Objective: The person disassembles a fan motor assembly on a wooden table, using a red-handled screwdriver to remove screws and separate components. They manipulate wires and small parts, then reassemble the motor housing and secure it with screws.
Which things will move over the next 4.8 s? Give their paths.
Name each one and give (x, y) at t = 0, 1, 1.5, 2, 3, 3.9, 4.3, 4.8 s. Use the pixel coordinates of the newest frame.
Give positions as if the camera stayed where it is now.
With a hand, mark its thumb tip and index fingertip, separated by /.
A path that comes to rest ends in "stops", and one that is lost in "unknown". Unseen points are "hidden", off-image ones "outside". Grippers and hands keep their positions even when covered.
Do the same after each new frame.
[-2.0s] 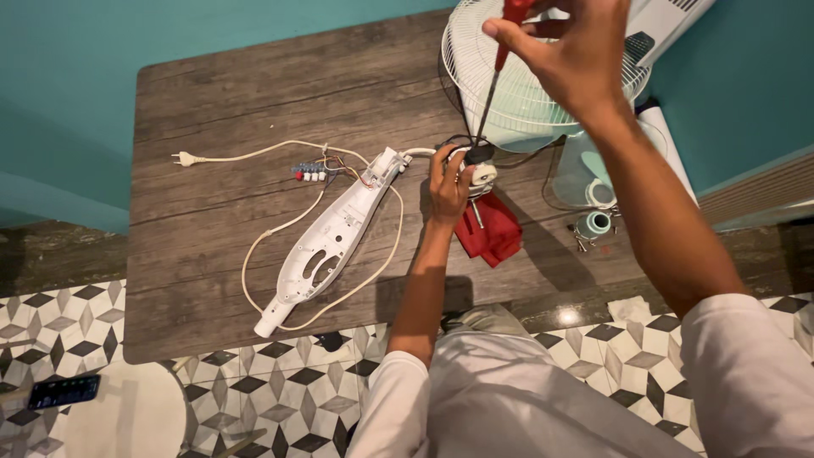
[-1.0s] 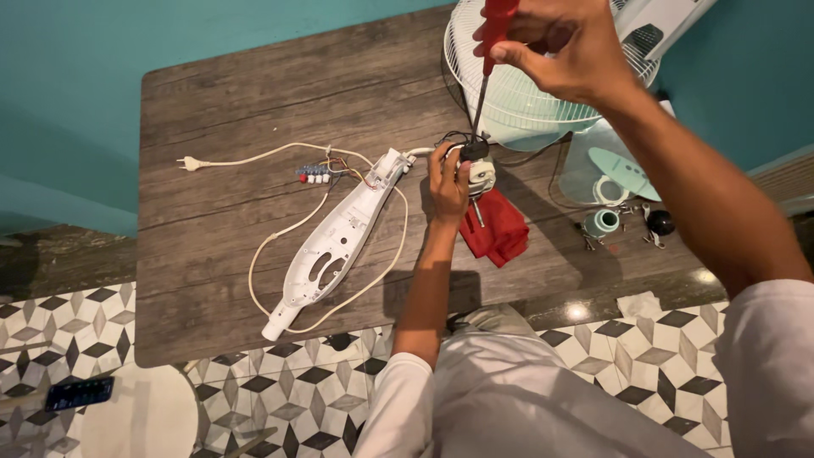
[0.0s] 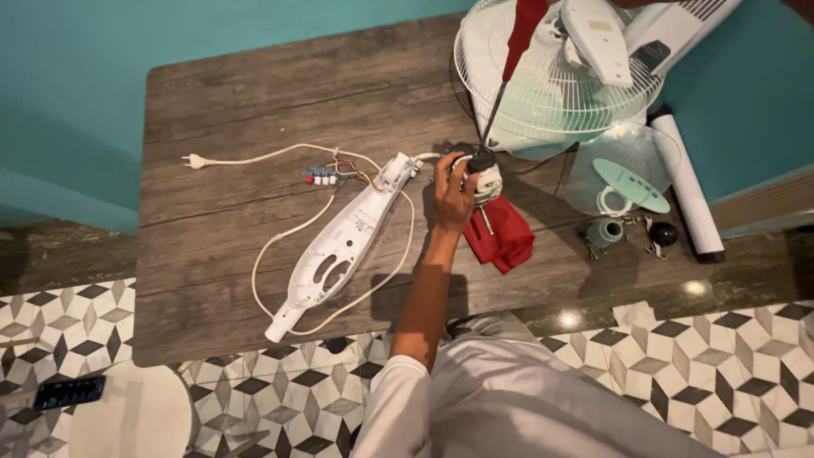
red-handled screwdriver: (512, 70) (516, 73) (510, 74) (526, 79) (524, 84) (594, 117) (535, 188) (494, 186)
metal fan motor with shaft: (483, 179) (486, 193) (489, 193) (490, 196) (489, 198) (475, 194) (463, 193) (468, 202)
left hand: (476, 173)/(466, 158) (481, 187)/(471, 175) (487, 186)/(476, 173) (487, 185)/(477, 173) (481, 186)/(474, 176) (464, 189)/(452, 176) (450, 190)/(436, 178) (461, 201)/(446, 190)

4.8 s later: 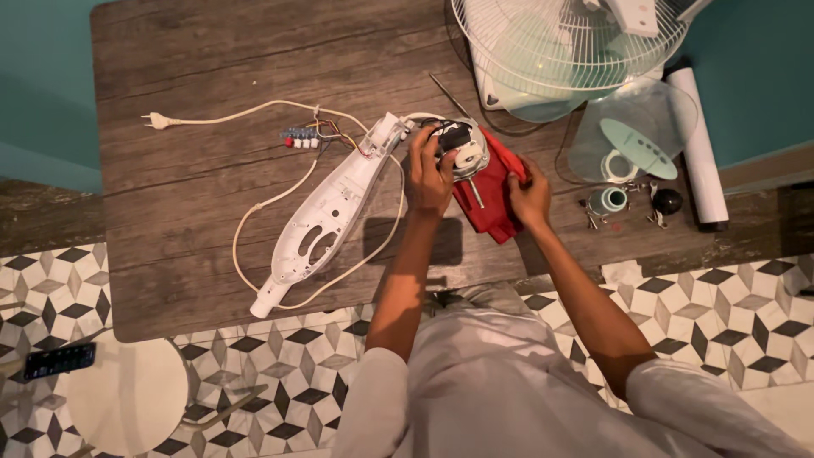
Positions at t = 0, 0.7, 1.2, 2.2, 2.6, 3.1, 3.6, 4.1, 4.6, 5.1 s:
red-handled screwdriver: (492, 140) (474, 128) stops
metal fan motor with shaft: (463, 149) (446, 186) (438, 213) (449, 218) (447, 218) (446, 220) (445, 221) (447, 222) (446, 220) (441, 216)
left hand: (455, 148)/(438, 134) (430, 205)/(433, 193) (425, 246)/(420, 224) (434, 264)/(399, 246) (426, 264)/(413, 253) (421, 265)/(411, 256) (422, 266)/(412, 258) (425, 270)/(408, 256) (447, 257)/(422, 233) (453, 237)/(443, 205)
right hand: (511, 173)/(519, 157) (468, 203)/(472, 176) (447, 231)/(461, 195) (440, 236)/(469, 203) (434, 234)/(465, 202) (434, 236)/(464, 205) (434, 239)/(464, 207) (447, 248)/(468, 212) (478, 256)/(480, 246) (472, 258)/(468, 249)

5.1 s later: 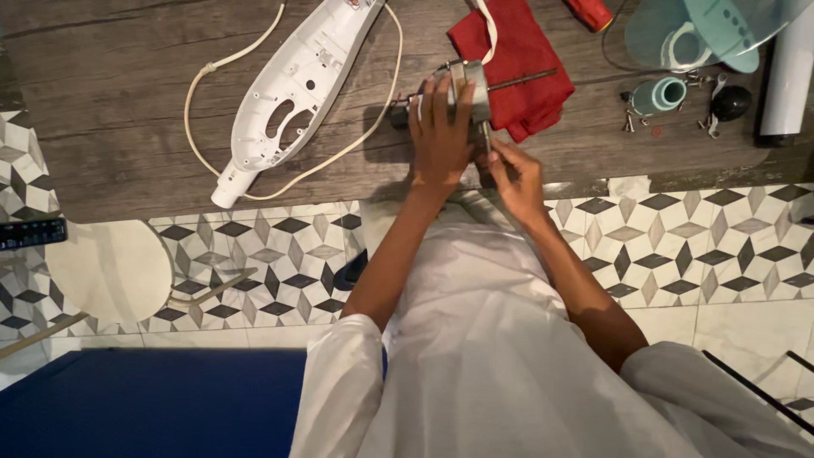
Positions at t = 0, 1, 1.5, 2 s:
metal fan motor with shaft: (460, 94) (444, 87) (449, 106) (454, 106)
left hand: (471, 124)/(465, 80) (468, 113)/(426, 76) (445, 129)/(439, 97) (451, 129)/(439, 101)
right hand: (490, 154)/(488, 141) (504, 127)/(486, 118) (504, 84)/(514, 70) (487, 74)/(484, 65)

